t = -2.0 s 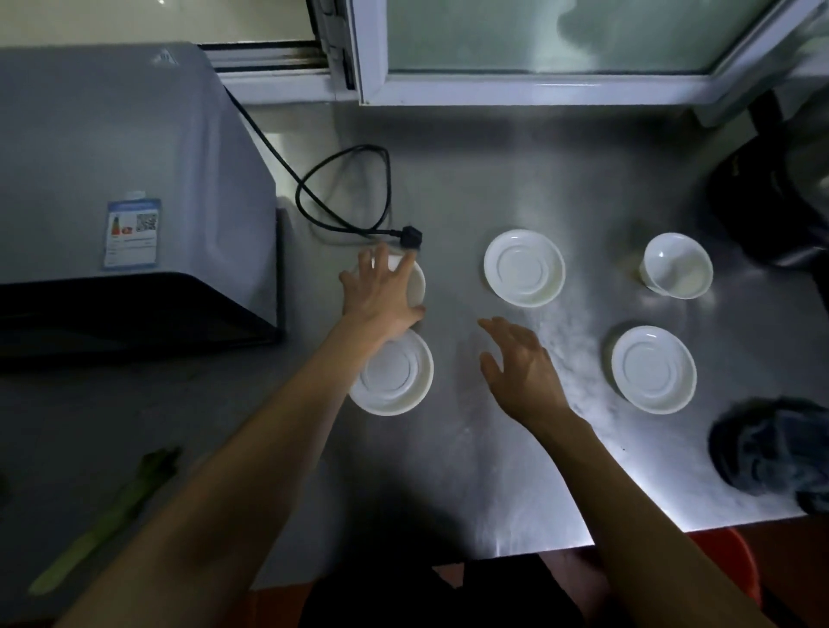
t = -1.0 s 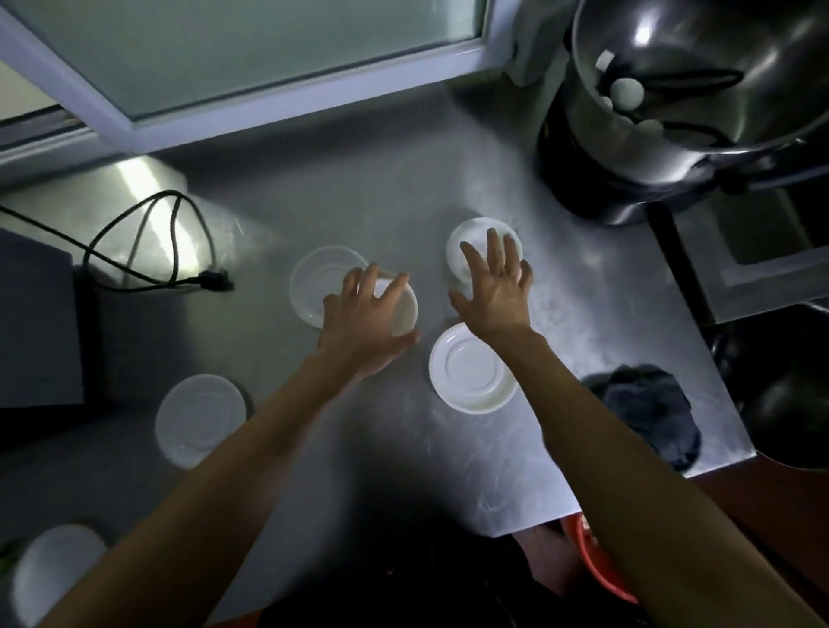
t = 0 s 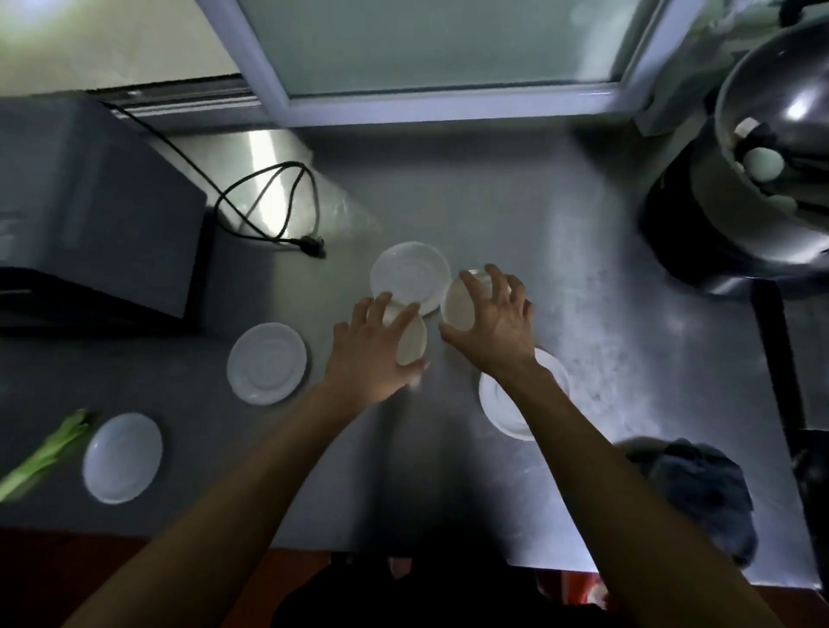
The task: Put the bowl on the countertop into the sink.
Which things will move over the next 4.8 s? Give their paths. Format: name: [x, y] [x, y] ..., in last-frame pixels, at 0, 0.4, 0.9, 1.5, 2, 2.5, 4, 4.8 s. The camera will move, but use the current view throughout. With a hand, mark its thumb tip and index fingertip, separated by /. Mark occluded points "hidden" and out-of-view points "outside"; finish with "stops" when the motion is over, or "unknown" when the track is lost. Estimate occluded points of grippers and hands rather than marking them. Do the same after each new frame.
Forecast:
small white bowl: [395, 335] [248, 415] outside outside outside outside outside outside
small white bowl: [474, 302] [337, 368] [47, 544] outside outside outside outside outside
left hand: [426, 362]/[412, 299] [289, 429]/[256, 371] [1, 625]/outside outside outside outside outside outside
right hand: [441, 327]/[466, 273] [306, 404]/[316, 340] [32, 604]/[7, 528] outside outside outside outside outside

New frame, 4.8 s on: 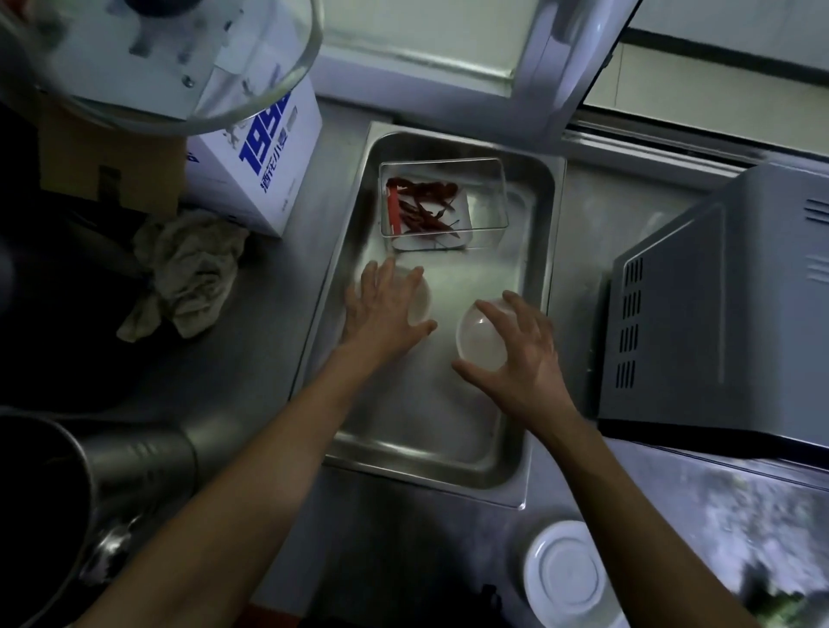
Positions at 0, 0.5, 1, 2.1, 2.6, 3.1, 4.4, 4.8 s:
small white bowl: [399, 297] [401, 281] [397, 269] hidden hidden hidden hidden hidden
small white bowl: [490, 334] [476, 314] [466, 293] [386, 269] stops
left hand: [434, 322]/[417, 263] [430, 308]/[419, 252] [426, 305]/[410, 240] [347, 301]/[337, 268] [407, 343]/[403, 297] [584, 525]/[594, 470] outside outside
right hand: [455, 364]/[483, 301] [444, 339]/[470, 280] [431, 315]/[457, 261] [357, 298]/[367, 244] [444, 338]/[460, 291] [635, 566]/[653, 523] outside outside

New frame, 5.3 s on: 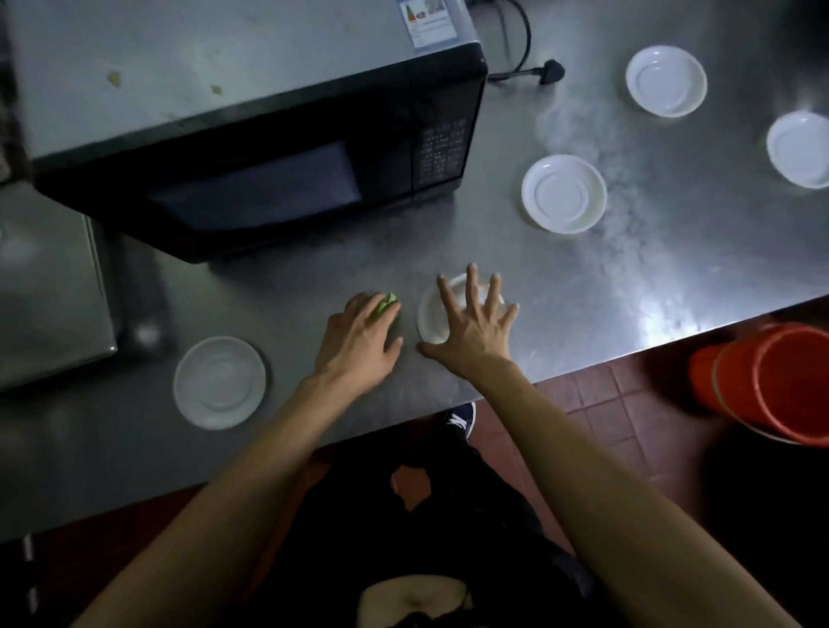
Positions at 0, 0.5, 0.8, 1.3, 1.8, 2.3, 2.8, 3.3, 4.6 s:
small white plate: [457, 313] [448, 300] [404, 307] [302, 343] [291, 350] [287, 360] [205, 378] [66, 336] outside
small white plate: [219, 382] [219, 382] [219, 382] [219, 382] [224, 380] [205, 405] [85, 428] outside outside
left hand: [399, 337]/[392, 301] [392, 350]/[382, 316] [350, 367]/[331, 338] [257, 387]/[225, 349] [268, 406]/[227, 342] [252, 428]/[214, 363] [154, 443]/[84, 378] [30, 367]/outside [15, 323]/outside
right hand: [417, 346]/[444, 277] [422, 346]/[431, 265] [384, 361]/[383, 277] [280, 396]/[274, 314] [252, 399]/[268, 319] [256, 412]/[265, 325] [178, 439]/[177, 343] [45, 392]/[39, 302] outside

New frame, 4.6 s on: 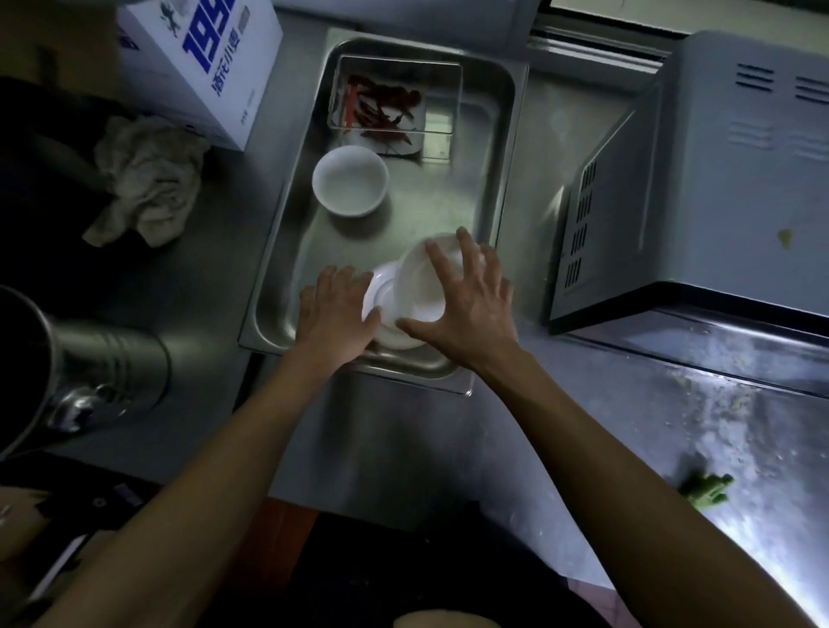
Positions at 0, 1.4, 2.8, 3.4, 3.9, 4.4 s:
small white plate: [437, 278] [407, 306] stops
left hand: [377, 308]/[367, 275] [368, 338]/[368, 302] outside outside outside outside
right hand: [401, 323]/[436, 240] [419, 353]/[436, 314] outside outside outside outside

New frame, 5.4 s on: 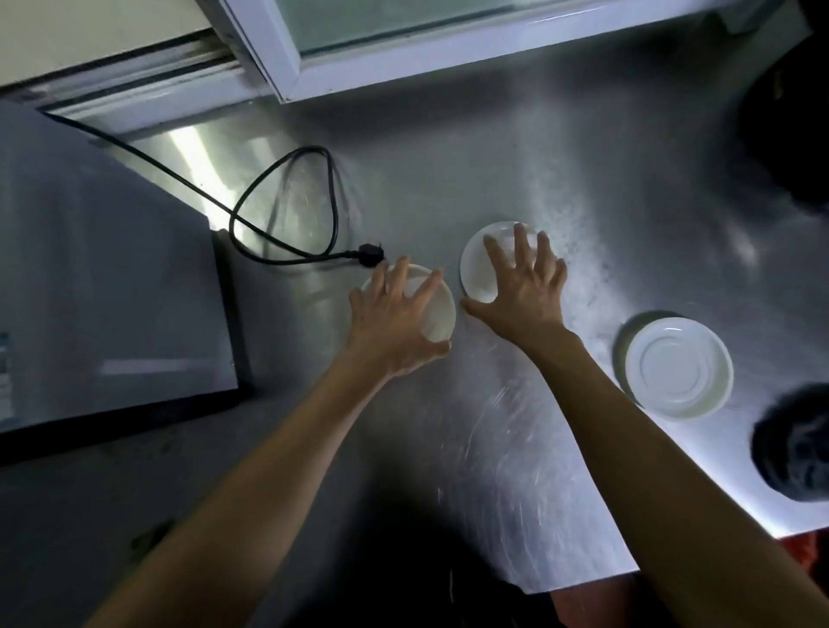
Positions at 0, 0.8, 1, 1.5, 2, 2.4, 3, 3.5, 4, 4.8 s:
small white plate: [411, 308] [398, 336] [369, 379] [220, 520] outside outside outside outside outside outside
small white plate: [504, 264] [500, 304] [476, 339] [340, 444] outside outside outside outside outside outside
left hand: [451, 345]/[437, 267] [443, 378]/[426, 291] [417, 416]/[390, 328] [284, 543]/[236, 458] outside outside outside outside outside outside
right hand: [463, 304]/[491, 239] [451, 341]/[483, 262] [430, 382]/[454, 298] [298, 503]/[304, 410] outside outside outside outside outside outside

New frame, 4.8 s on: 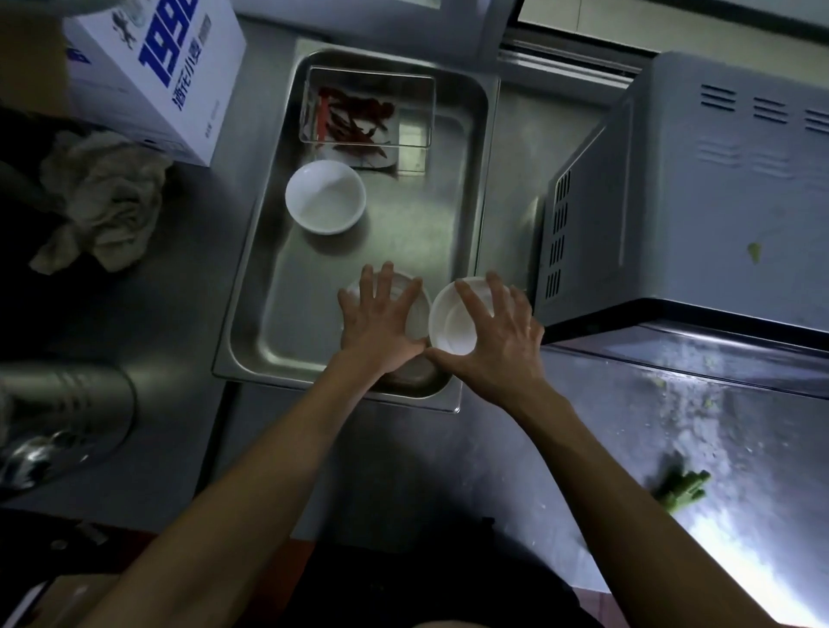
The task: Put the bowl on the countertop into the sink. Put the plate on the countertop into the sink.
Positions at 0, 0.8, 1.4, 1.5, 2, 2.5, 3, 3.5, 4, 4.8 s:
small white plate: [387, 312] [366, 298] hidden hidden hidden hidden hidden hidden hidden hidden
small white plate: [471, 320] [381, 290] [378, 296] [378, 295] [385, 300] [385, 300] [385, 300] hidden hidden hidden
left hand: [433, 342]/[418, 275] [327, 314]/[310, 273] [313, 322]/[301, 285] [315, 322]/[303, 284] [392, 348]/[387, 305] [621, 508]/[628, 450] outside outside outside outside
right hand: [427, 352]/[463, 281] [349, 330]/[360, 255] [344, 334]/[357, 264] [344, 332]/[357, 264] [438, 353]/[448, 312] [664, 536]/[680, 492] outside outside outside outside

